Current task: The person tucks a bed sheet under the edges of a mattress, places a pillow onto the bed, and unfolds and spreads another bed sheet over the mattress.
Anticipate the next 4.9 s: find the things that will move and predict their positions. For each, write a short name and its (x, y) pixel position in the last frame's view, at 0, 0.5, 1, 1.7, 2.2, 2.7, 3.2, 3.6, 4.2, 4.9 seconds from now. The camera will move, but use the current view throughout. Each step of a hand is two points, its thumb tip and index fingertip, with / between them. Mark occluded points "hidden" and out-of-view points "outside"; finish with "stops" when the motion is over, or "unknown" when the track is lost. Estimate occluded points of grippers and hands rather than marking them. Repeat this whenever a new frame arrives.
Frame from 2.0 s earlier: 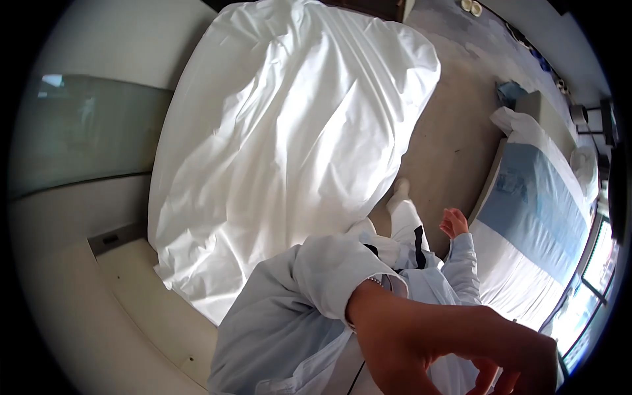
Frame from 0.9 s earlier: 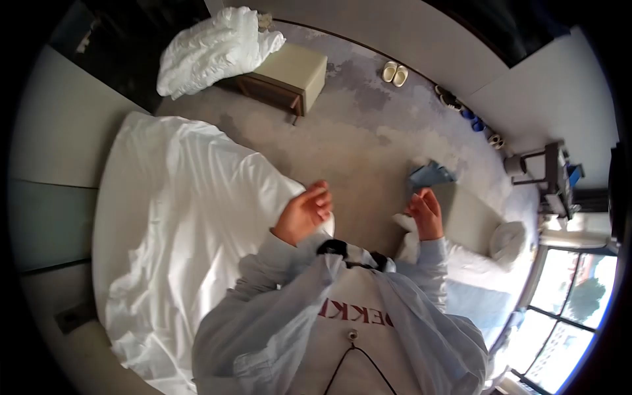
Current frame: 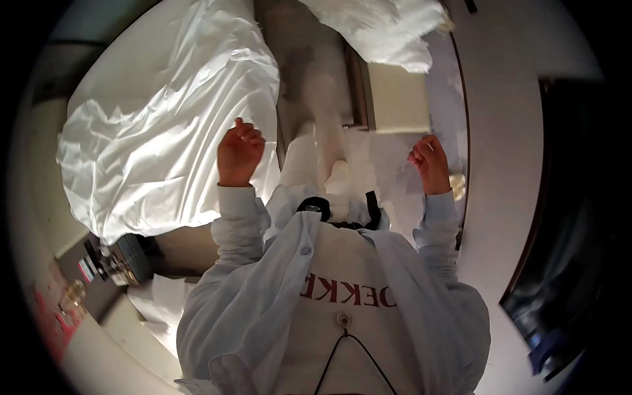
white bed sheet: (178, 143) (178, 143) (178, 143) (178, 143) (178, 143) (178, 143) (115, 32) (108, 43) (154, 101) (154, 101)
left hand: (236, 128)/(235, 121) (196, 29)/(194, 28) outside outside outside outside outside outside outside (105, 28)/(106, 32)
right hand: (418, 143)/(421, 145) outside outside outside outside outside outside outside outside (101, 42)/(102, 45)

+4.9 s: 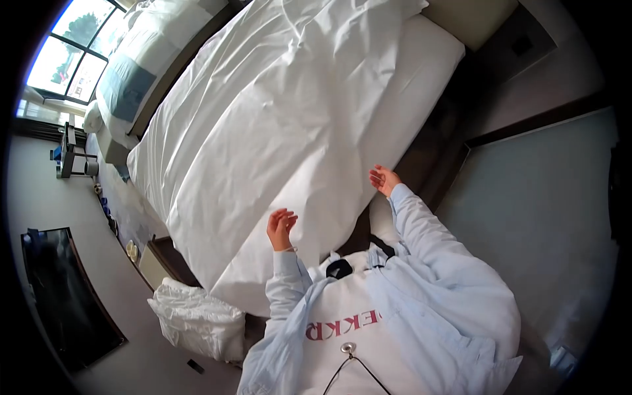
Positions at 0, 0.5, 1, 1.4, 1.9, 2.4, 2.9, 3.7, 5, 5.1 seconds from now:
white bed sheet: (272, 133) (274, 122) (285, 137) (274, 144) (296, 105) (316, 66) (315, 66) (366, 70) (254, 149) (254, 149)
left hand: (285, 216)/(284, 209) (354, 178)/(351, 176) (310, 181)/(315, 179) (298, 184)/(296, 184) (363, 176)/(368, 173) (438, 114)/(424, 83) (400, 68)/(394, 74) (454, 85)/(456, 80) (370, 265)/(385, 280) (368, 282)/(384, 296)
right hand: (378, 171)/(375, 166) (341, 93)/(340, 101) (347, 101)/(345, 99) (320, 94)/(321, 96) (438, 88)/(431, 87) (419, 76)/(413, 76) (416, 46)/(404, 54) (499, 49)/(506, 50) (388, 131)/(387, 133) (373, 143)/(372, 145)

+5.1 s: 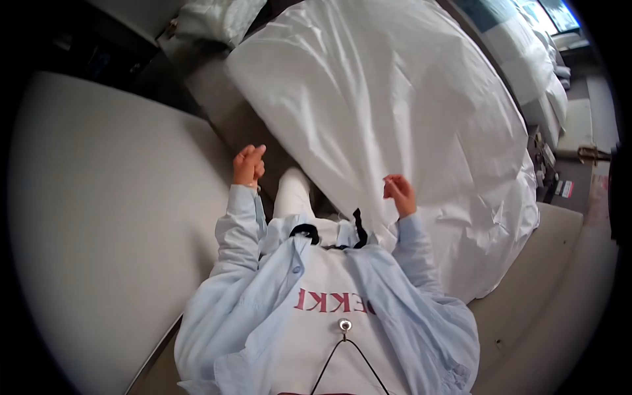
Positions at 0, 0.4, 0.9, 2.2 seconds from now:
left hand: (264, 146)/(247, 160) (181, 105)/(174, 119) (144, 37)/(136, 46) outside
right hand: (389, 179)/(387, 178) (317, 94)/(315, 94) (221, 20)/(220, 24) (263, 13)/(262, 18)

